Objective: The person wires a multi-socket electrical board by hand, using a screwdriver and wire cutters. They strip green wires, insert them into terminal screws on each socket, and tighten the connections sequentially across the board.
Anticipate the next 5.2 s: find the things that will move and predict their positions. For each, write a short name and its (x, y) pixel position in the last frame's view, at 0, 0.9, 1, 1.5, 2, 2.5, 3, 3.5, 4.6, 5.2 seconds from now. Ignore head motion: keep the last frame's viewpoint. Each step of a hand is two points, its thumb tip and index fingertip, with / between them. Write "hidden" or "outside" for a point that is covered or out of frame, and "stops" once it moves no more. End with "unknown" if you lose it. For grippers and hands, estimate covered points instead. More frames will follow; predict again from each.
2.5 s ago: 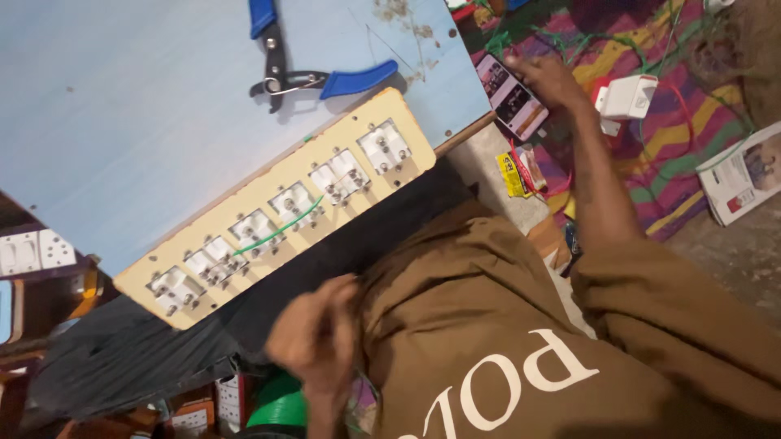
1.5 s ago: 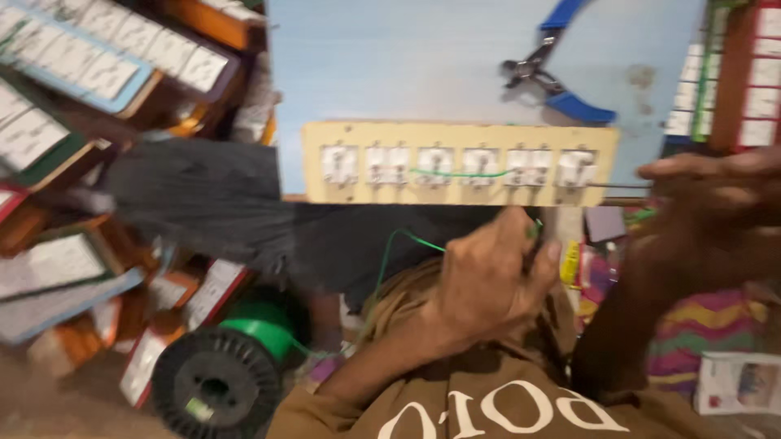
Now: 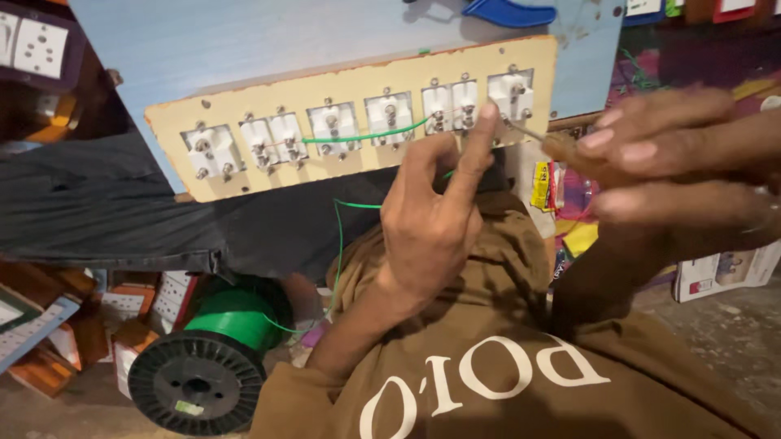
amber-handled screwdriver: (574, 151) (567, 128) (567, 126) (578, 135) (578, 155) (473, 102) (373, 50) stops
blue-handled wire cutters: (488, 10) (488, 10) (488, 10) (488, 10) (488, 10) (488, 10) hidden hidden (504, 211) (516, 169)
long green wire from spool: (339, 213) (352, 230) (352, 230) (365, 224) (333, 274) (319, 286) (332, 272) (289, 320) (336, 310) hidden
left hand: (457, 182)/(486, 119) (456, 165)/(479, 107) (458, 162)/(477, 111) (473, 136)/(490, 99) (471, 147)/(495, 107) (514, 127)/(525, 100) (519, 120)/(505, 99) (479, 155)/(496, 121) (463, 193)/(460, 171) (410, 147)/(379, 150)
right hand: (608, 177)/(634, 173) (636, 146)/(642, 136) (623, 154)/(635, 140) (618, 137)/(633, 132) (620, 185)/(633, 165) outside outside outside (480, 207)/(500, 166) (510, 185)/(527, 146)

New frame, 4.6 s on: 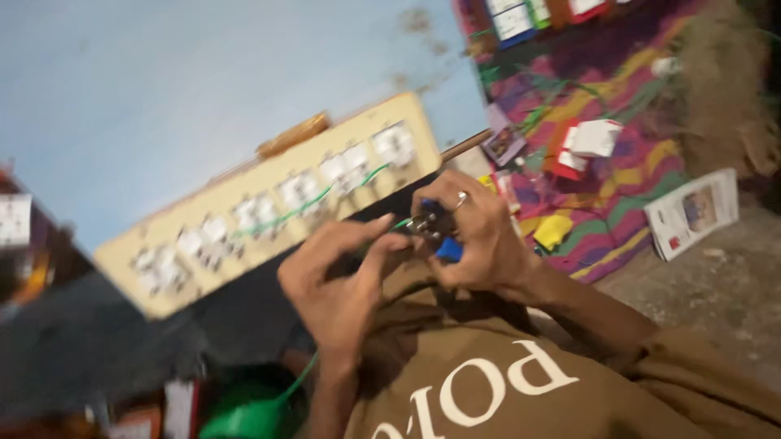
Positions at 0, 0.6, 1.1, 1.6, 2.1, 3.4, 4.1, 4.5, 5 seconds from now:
amber-handled screwdriver: (288, 139) (288, 139) (288, 139) (288, 139) (288, 139) (450, 165) (443, 189) (485, 145) (416, 169)
blue-handled wire cutters: (439, 234) (459, 197) (463, 169) (459, 169) (495, 135) (324, 102) stops
long green wire from spool: (305, 370) hidden hidden (276, 368) (278, 375) (256, 373) stops
left hand: (392, 231)/(381, 214) (345, 204)/(317, 216) (374, 168)/(387, 145) (394, 168)/(394, 143) (447, 161)/(397, 161) (361, 171)/(346, 194) (356, 179)/(348, 194) (377, 178)/(343, 204) (371, 172)/(348, 199)
right hand: (418, 236)/(419, 198) (428, 212)/(433, 175) (432, 186)/(445, 108) (451, 174)/(441, 106) (481, 146)/(470, 134) (391, 163)/(383, 147) (394, 159)/(392, 157) (451, 183)/(490, 135) (424, 185)/(440, 157)

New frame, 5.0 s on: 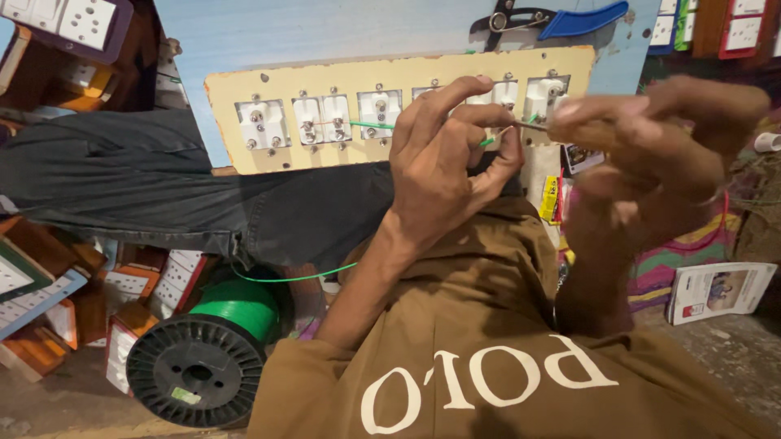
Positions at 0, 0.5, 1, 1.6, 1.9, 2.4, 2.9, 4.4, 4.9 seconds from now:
amber-handled screwdriver: (586, 133) (571, 138) (555, 150) (549, 140) (546, 134) (540, 125) (552, 149) hidden (552, 141)
long green wire from spool: (315, 274) (310, 277) (318, 273) (318, 266) (333, 259) (314, 270) (304, 269) (369, 261) (410, 266)
left hand: (508, 122)/(482, 140) (511, 125)/(487, 138) (507, 124)/(490, 131) (509, 122)/(484, 140) (503, 138)/(456, 160) (482, 116)/(451, 139) (480, 169)/(447, 158) (491, 134)/(470, 103) (464, 155)/(430, 121)
right hand: (594, 151)/(652, 124) (597, 160)/(619, 141) (587, 181)/(609, 155) (690, 138)/(734, 91) (640, 153)/(704, 105) (541, 171)/(614, 132) (553, 219)/(591, 173) (578, 203)/(577, 180) (568, 171)/(579, 145)

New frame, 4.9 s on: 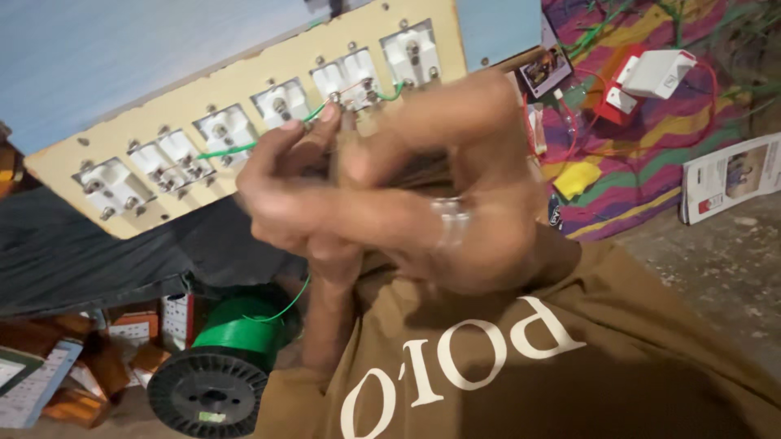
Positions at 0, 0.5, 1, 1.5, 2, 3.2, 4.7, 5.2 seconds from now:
amber-handled screwdriver: (348, 152) (357, 124) hidden hidden hidden hidden hidden hidden
long green wire from spool: (295, 299) (305, 296) (269, 304) (261, 294) (265, 297) (257, 306) (237, 322) (186, 318)
left hand: (314, 166)/(284, 130) (342, 142)/(282, 125) (344, 109)/(311, 95) (341, 109)/(321, 100) (332, 132)/(325, 103) (341, 118)/(328, 100) (318, 165)/(301, 165) (260, 165)/(231, 158)
right hand: (314, 217)/(283, 201) (353, 233)/(331, 204) outside (540, 48)/(553, 22) (542, 42)/(545, 21) (530, 47)/(536, 20) unknown

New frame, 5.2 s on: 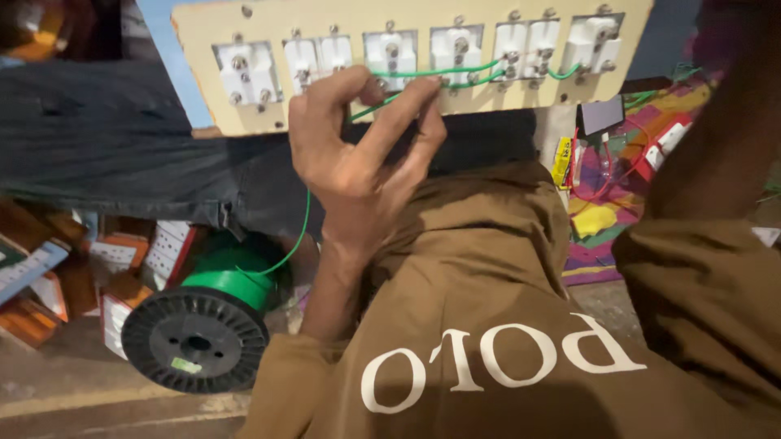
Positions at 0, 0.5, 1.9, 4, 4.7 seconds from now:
blue-handled wire cutters: hidden (763, 172) (526, 194) hidden hidden
long green wire from spool: (300, 238) (298, 243) (321, 242) (318, 236) (305, 224)
left hand: (423, 102)/(425, 82) (415, 108)/(408, 96) (454, 127)/(414, 174) (452, 82)/(419, 108) (467, 76)/(429, 102)

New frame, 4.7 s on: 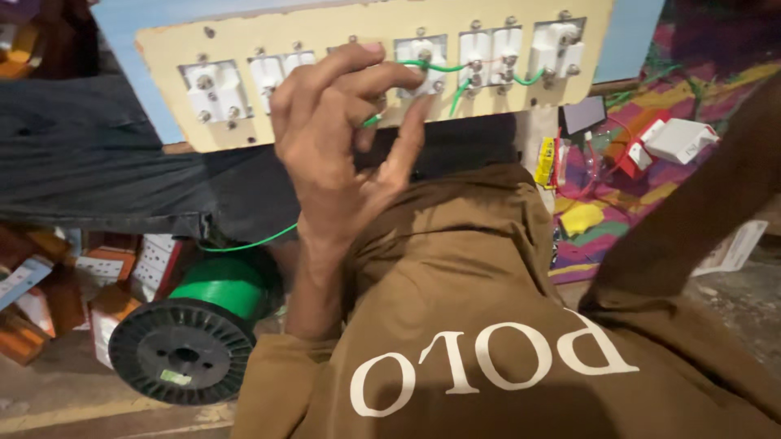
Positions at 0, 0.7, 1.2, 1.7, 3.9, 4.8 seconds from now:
amber-handled screwdriver: hidden hidden (492, 174) (525, 150) hidden hidden
long green wire from spool: (266, 240) (254, 252) (262, 256) (284, 241) (283, 240) (289, 247)
left hand: (421, 90)/(381, 118) (408, 102)/(370, 121) (407, 113)/(393, 85) (415, 100)/(362, 122) (380, 94)/(357, 137) (414, 99)/(355, 137)
right hand: (747, 40)/outside (434, 209)/(463, 166) (428, 139)/(441, 114) (440, 125)/(469, 115) unknown

